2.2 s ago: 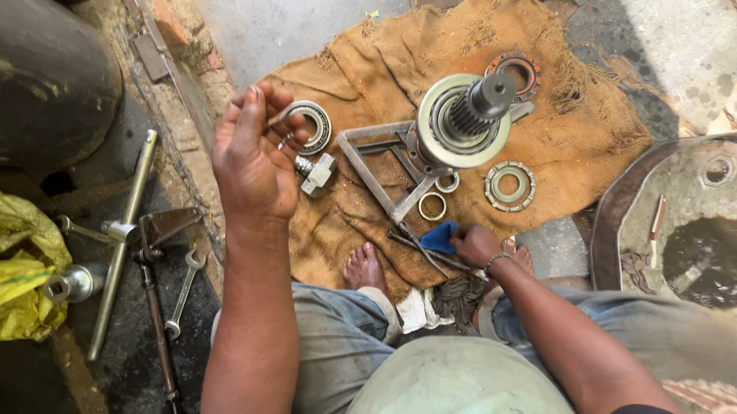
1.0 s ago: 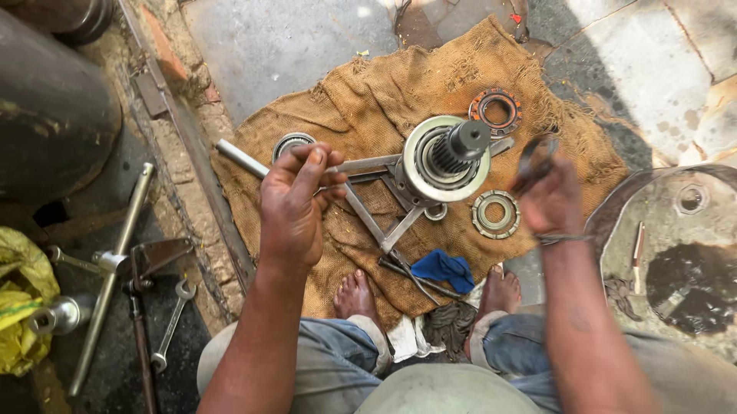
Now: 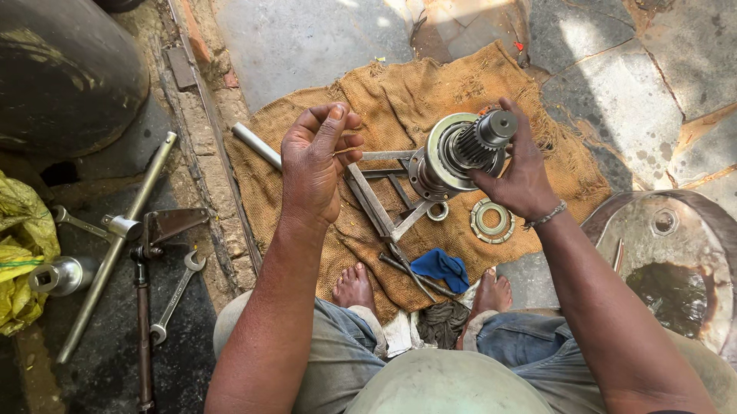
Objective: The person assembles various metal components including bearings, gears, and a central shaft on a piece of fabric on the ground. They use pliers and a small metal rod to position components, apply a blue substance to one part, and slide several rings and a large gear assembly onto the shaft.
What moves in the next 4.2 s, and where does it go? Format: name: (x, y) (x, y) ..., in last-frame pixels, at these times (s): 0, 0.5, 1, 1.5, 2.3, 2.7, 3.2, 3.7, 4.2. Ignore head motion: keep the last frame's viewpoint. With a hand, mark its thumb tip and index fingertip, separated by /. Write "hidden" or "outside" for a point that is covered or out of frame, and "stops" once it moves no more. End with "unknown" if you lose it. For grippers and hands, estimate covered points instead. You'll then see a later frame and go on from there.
thin metal wire: (343, 151) (345, 152) (346, 152) (349, 155) (354, 159) (356, 161) (358, 160) (353, 157) (349, 158)
left hand: (338, 111)/(343, 110) (337, 112)/(343, 112) (338, 113)/(343, 112) (340, 117)/(345, 117) (346, 122)/(349, 120) (348, 126)/(351, 124) (349, 126)/(352, 124) (343, 122)/(348, 121) (342, 122)/(346, 120)
right hand: (465, 176)/(502, 100) (458, 178)/(503, 106) (467, 178)/(505, 102) (459, 178)/(498, 113) (455, 178)/(501, 116) (458, 183)/(506, 116) (456, 182)/(503, 123) (458, 178)/(506, 120) (455, 177)/(505, 116)

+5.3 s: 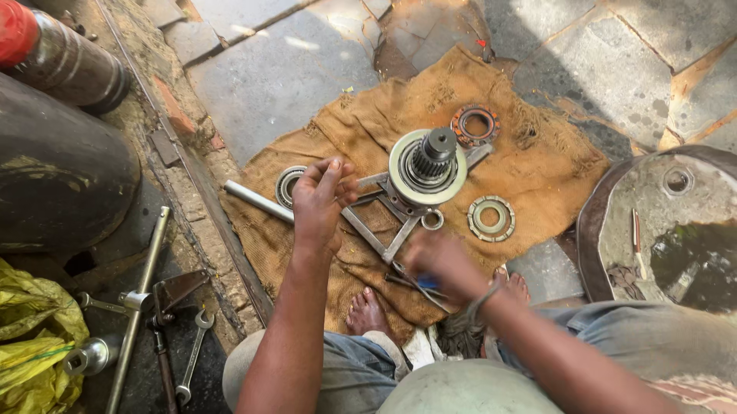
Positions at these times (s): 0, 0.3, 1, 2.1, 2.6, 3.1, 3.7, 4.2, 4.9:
left hand: (335, 162)/(340, 161) (344, 166)/(347, 165) (394, 180)/(392, 182) (394, 175)/(390, 174) (394, 177)/(391, 175) (392, 175)/(390, 172) (392, 168)/(394, 170) (398, 172)/(394, 165) (392, 173)/(384, 162)
right hand: (418, 244)/(416, 242) (457, 206)/(453, 215) (461, 139)/(453, 148) (474, 169)/(468, 180) (462, 147)/(458, 155) (469, 187)/(450, 192) (460, 157)/(452, 154) (461, 164)/(458, 158) (428, 192)/(454, 117)

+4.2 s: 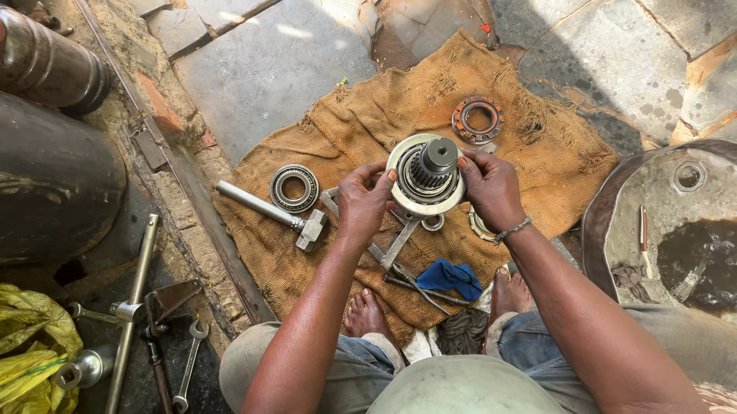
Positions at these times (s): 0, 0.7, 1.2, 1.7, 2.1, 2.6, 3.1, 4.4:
steel spacer ring: (430, 173) (424, 167) (525, 85) (514, 228) (474, 245) (457, 249) (435, 251) (446, 236)
splined shaft with bearing housing: (427, 175) (425, 168) (423, 161) (417, 163) stops
left hand: (394, 171)/(390, 163) (387, 172)/(380, 160) (382, 170)/(373, 159) (427, 210)/(406, 178) (457, 266)/(450, 214) (436, 235)/(438, 220) (456, 239)/(424, 225) (434, 223)/(443, 201)
right hand: (460, 161)/(456, 155) (425, 192)/(451, 114) (525, 111)/(555, 41) (552, 203)/(490, 208) (513, 219)/(459, 227) (495, 229)/(454, 229) (474, 242)/(441, 235) (461, 253)/(467, 203)

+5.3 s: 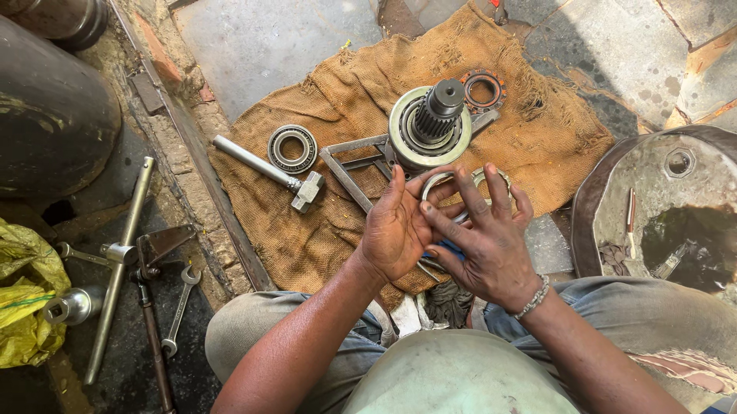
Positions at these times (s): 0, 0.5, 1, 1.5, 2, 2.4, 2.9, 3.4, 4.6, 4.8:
steel spacer ring: (446, 197) (435, 190) (430, 189) (436, 189) (428, 178) (447, 185) (461, 191) (462, 190) (442, 122) (436, 126)
left hand: (389, 166)/(451, 166) (388, 166)/(434, 159) (400, 171)/(431, 158) (404, 170)/(435, 155) (404, 170)/(423, 149) (455, 207)/(429, 148) (462, 222)/(443, 153) (446, 207)/(443, 162) (435, 149)/(421, 97) (428, 154)/(415, 104)
right hand: (428, 252)/(426, 211) (442, 261)/(449, 211) (427, 231)/(447, 166) (424, 224)/(439, 161) (428, 242)/(449, 185) (472, 224)/(445, 206) (486, 207)/(473, 187) (489, 204)/(483, 175) (459, 144)/(465, 98) (453, 150)/(463, 103)

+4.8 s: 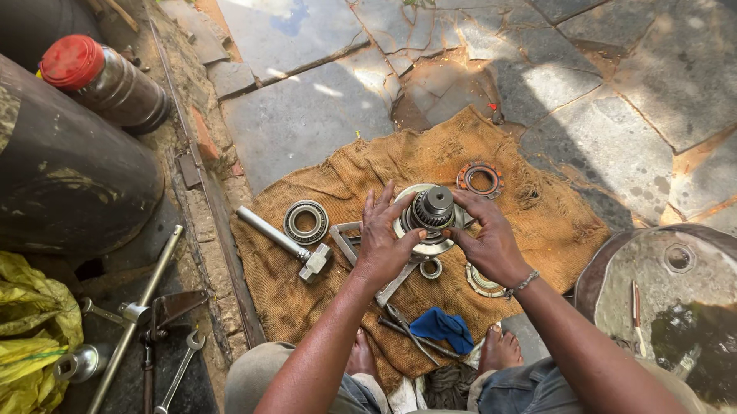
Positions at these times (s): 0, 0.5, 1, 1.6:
left hand: (423, 238)/(412, 194) (425, 240)/(412, 195) (425, 242)/(413, 199) (421, 247)/(395, 194)

